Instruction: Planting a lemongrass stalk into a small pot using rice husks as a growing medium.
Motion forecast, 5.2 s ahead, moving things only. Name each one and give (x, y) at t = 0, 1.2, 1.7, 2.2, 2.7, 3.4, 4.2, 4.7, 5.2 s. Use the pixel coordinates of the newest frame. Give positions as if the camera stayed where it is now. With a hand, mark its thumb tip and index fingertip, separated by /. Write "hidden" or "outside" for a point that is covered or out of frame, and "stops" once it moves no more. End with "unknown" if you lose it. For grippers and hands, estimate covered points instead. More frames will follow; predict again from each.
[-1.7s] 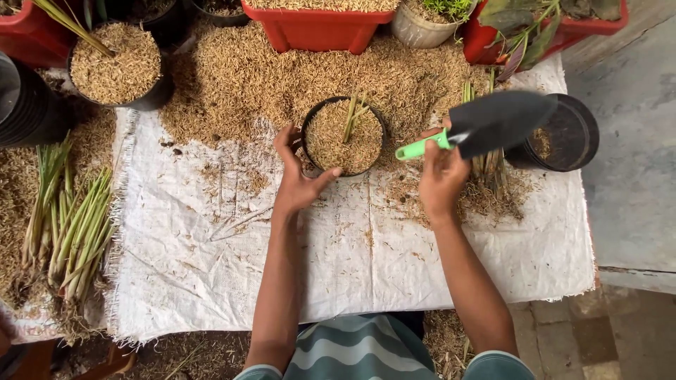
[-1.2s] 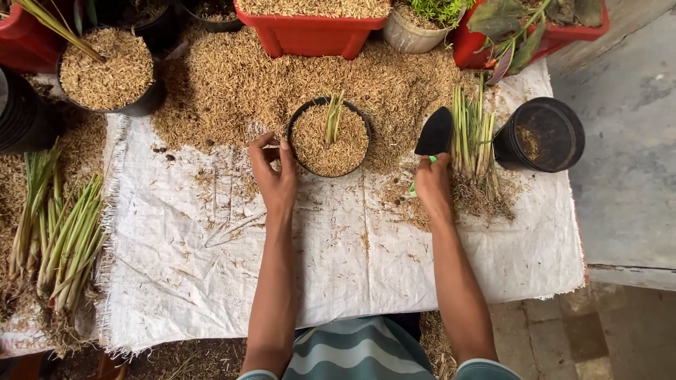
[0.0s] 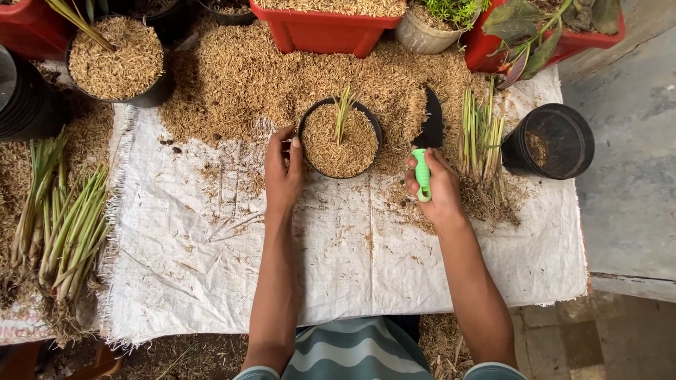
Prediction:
black trowel with green handle: (427, 139) (422, 63) (383, 90) (399, 85) (406, 111) (398, 151) (401, 140) (382, 152) (381, 159)
left hand: (296, 142)/(296, 129) (357, 180)/(304, 116) stops
right hand: (431, 153)/(421, 148) (385, 86)/(388, 70) (364, 93)/(358, 89) (382, 89)/(375, 76) (388, 113)/(382, 100) (378, 147)/(373, 128) (378, 146)/(375, 129) (359, 153)/(356, 135) (357, 155)/(353, 135)

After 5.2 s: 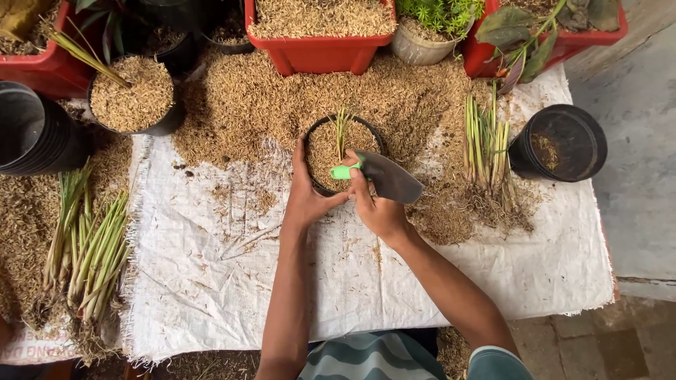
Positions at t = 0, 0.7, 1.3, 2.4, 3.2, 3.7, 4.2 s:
black trowel with green handle: (377, 174) (347, 180) (378, 175) (432, 126) (413, 152) (416, 181) (412, 142)
small black pot with husks and short lemongrass stalk: (343, 154) (345, 156) (343, 155) (344, 155) (343, 155) (328, 153) (348, 164)
left hand: (356, 194)/(305, 132) (354, 193)/(307, 132) (357, 195)/(306, 132) (357, 195)/(303, 134) (360, 196)/(307, 133) (343, 194)/(296, 155) (355, 207)/(321, 158)
right hand: (354, 172)/(350, 153) (332, 175)/(324, 161) (357, 176)/(351, 160) (418, 147)/(413, 137) (433, 168)/(427, 165) (448, 188)/(429, 170) (431, 155)/(415, 135)

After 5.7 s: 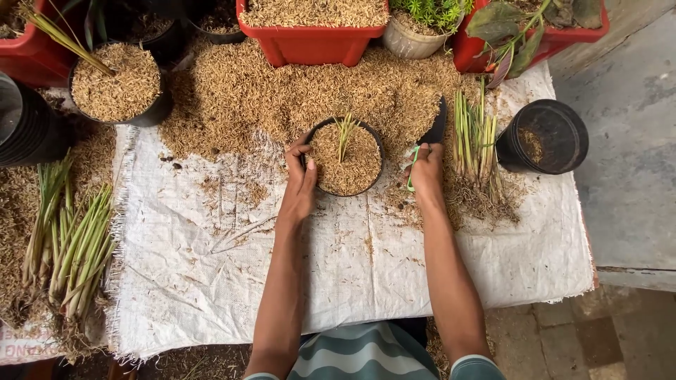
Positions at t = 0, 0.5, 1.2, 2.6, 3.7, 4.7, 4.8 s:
black trowel with green handle: (429, 141) (425, 139) (394, 140) (387, 102) (407, 144) (411, 155) (406, 146)
left hand: (312, 158)/(312, 145) (299, 153)/(296, 142) (298, 152)/(300, 146) (358, 198)/(314, 129) stops
right hand: (428, 145)/(423, 148) (429, 143)/(419, 145) (395, 161)/(395, 162) (370, 116)/(368, 111) (382, 158)/(383, 137) (387, 158)/(384, 147) (384, 156)/(381, 144)

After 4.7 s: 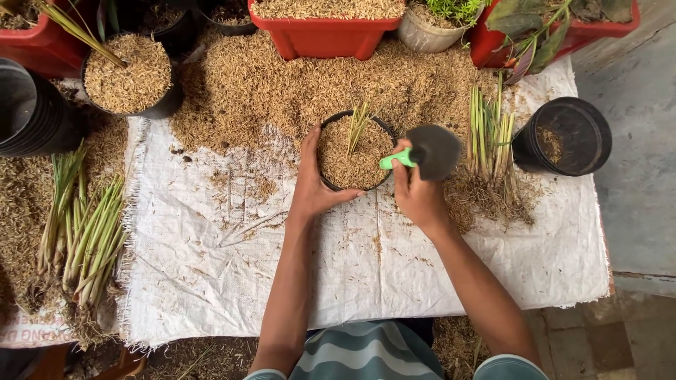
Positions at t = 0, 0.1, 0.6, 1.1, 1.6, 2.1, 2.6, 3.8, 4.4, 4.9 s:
black trowel with green handle: (423, 154) (418, 145) (422, 119) (411, 154) (377, 159) (425, 152) (428, 147) (389, 145) (431, 144) (428, 145)
left hand: (366, 195)/(323, 124) (366, 195)/(322, 124) (366, 196)/(323, 126) (364, 195)/(321, 125) (365, 195)/(322, 127) (365, 191)/(321, 123) (312, 150)/(296, 123) (322, 155)/(312, 126) (313, 151)/(309, 128) (312, 149)/(312, 129)
right hand: (397, 157)/(394, 145) (394, 155)/(392, 142) (397, 132)/(396, 120) (373, 159)/(369, 150) (352, 165)/(349, 154) (389, 165)/(383, 160) (421, 160)/(423, 156) (405, 155)/(393, 158) (429, 162)/(432, 161) (418, 161)/(422, 154)

